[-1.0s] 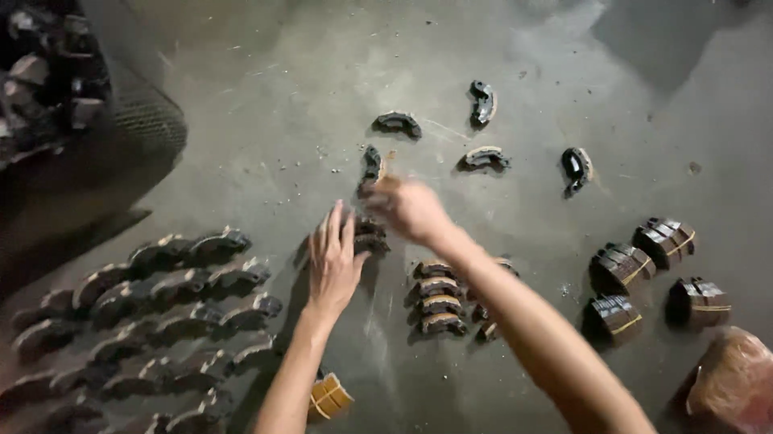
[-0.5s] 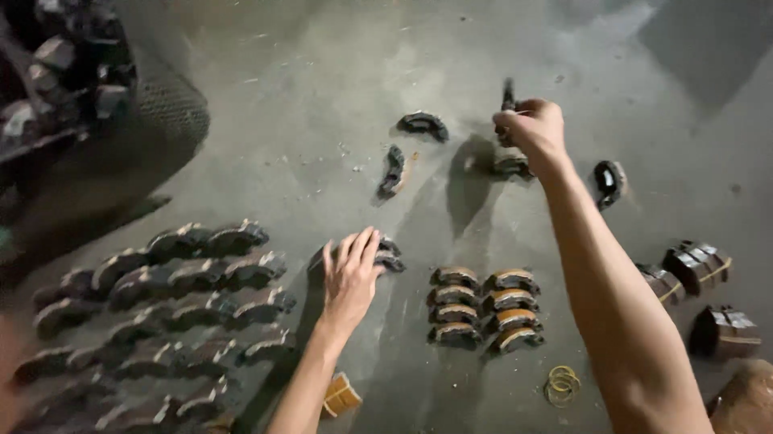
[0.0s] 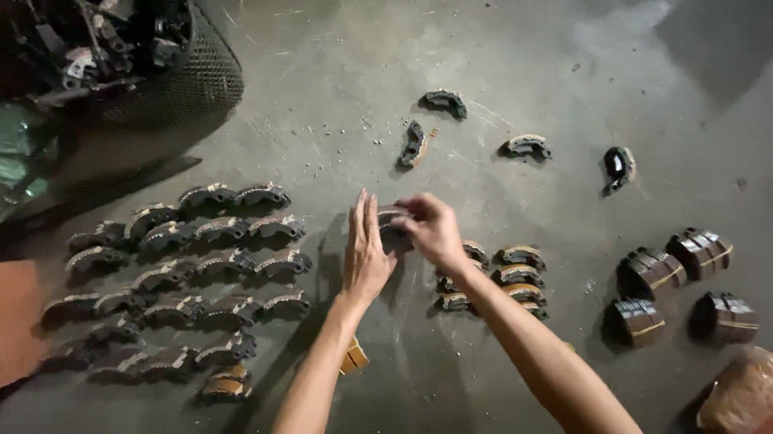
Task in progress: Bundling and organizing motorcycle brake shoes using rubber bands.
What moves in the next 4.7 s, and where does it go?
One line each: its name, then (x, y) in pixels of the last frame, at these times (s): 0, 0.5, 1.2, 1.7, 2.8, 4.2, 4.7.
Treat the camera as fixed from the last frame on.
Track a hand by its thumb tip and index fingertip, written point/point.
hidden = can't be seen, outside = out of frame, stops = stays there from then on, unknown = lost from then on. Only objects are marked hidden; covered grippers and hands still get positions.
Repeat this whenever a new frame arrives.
curved brake shoe with tan lining: (414, 143) (417, 155) (466, 238) stops
curved brake shoe with pale lining: (525, 147) (525, 147) (530, 147) (524, 224) (512, 255) hidden hidden
curved black brake shoe: (442, 102) (442, 102) (442, 102) (442, 102) (509, 229) hidden hidden
glossy black brake shoe: (618, 168) (618, 168) (618, 168) (618, 168) (618, 168) (487, 211) (565, 265)
banded bundle of tan brake shoes: hidden hidden hidden hidden hidden (428, 284) (479, 320)
left hand: (401, 245)/(376, 197) (399, 238)/(390, 204) (387, 239)/(391, 206) (387, 245)/(390, 207) (410, 242)/(409, 218) (447, 271)/(444, 274) (476, 313)/(485, 297)
right hand: (395, 222)/(400, 205) (425, 163)/(418, 148) (499, 181)/(495, 169) (523, 215)/(517, 208) (512, 237)/(511, 221) (469, 230)/(468, 227) (559, 327)/(549, 298)

